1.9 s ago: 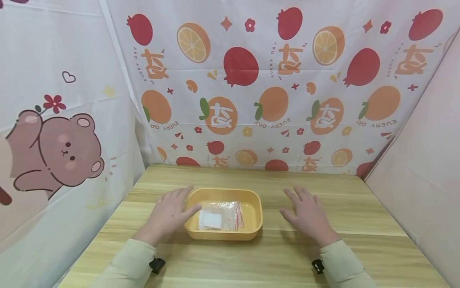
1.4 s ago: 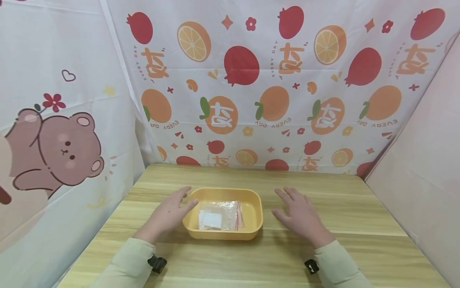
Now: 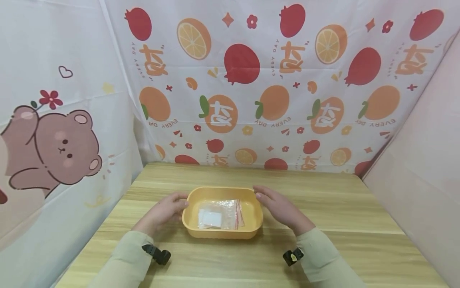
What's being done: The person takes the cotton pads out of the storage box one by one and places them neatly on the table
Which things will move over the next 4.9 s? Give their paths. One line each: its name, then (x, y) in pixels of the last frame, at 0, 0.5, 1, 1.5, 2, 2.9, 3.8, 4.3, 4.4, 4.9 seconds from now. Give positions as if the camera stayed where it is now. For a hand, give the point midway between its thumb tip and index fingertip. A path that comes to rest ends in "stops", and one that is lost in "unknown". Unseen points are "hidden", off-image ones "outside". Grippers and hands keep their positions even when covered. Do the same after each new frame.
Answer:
right hand: (242, 191) (241, 188) (235, 188) (229, 190) (228, 191) (226, 192) (221, 199) (218, 204) (216, 206) (211, 209)

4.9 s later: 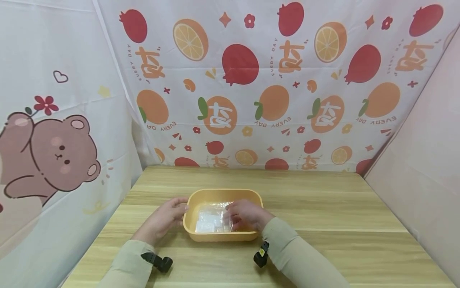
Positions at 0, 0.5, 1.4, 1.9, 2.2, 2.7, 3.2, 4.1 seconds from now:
clear zip bag with white cotton pad: (213, 220) (212, 221) (211, 221) (211, 221) (213, 220) (218, 217) (225, 214) (250, 210)
right hand: (212, 213) (209, 219) (206, 228) (206, 225) (207, 220) (209, 210) (216, 202) (239, 196)

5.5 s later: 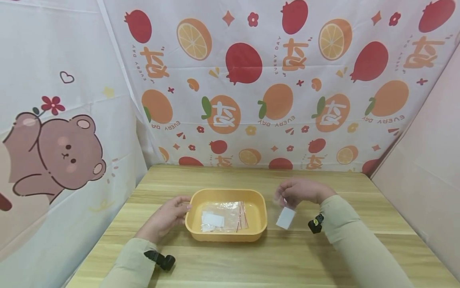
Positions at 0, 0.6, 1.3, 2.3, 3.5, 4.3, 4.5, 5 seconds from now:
clear zip bag with white cotton pad: (285, 211) (288, 217) (283, 220) (271, 211) (269, 224) stops
right hand: (269, 199) (270, 207) (267, 210) (261, 203) (259, 191) (238, 191) (233, 195) (227, 202)

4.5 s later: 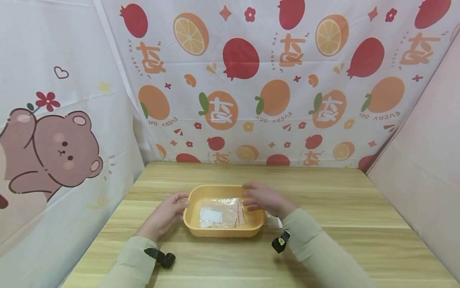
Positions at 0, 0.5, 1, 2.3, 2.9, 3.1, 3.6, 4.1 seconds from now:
clear zip bag with white cotton pad: (218, 213) (218, 213) (218, 213) (218, 213) (214, 211) (214, 211) (212, 211) (209, 213)
right hand: (231, 191) (225, 198) (222, 196) (219, 196) (217, 200) (217, 204) (212, 210) (208, 212)

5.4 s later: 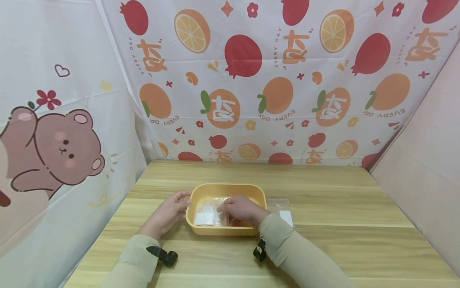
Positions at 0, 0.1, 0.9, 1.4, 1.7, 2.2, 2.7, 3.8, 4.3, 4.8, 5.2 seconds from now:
clear zip bag with white cotton pad: (211, 214) (211, 214) (212, 214) (219, 212) (222, 210) (228, 206) (239, 203) (278, 201) (291, 206) (300, 213) (306, 217)
right hand: (207, 214) (207, 212) (206, 209) (207, 202) (210, 196) (218, 190) (231, 185) (268, 185) (277, 188) (286, 196) (290, 203)

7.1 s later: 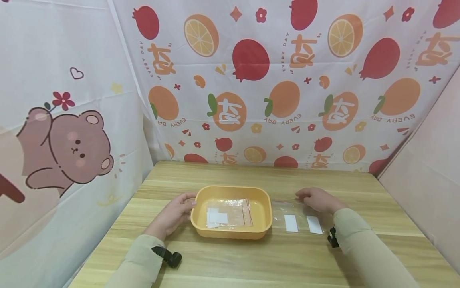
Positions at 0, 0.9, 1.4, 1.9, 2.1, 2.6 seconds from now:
right hand: (289, 198) (271, 188) (257, 186) (238, 194) (234, 196) (230, 198)

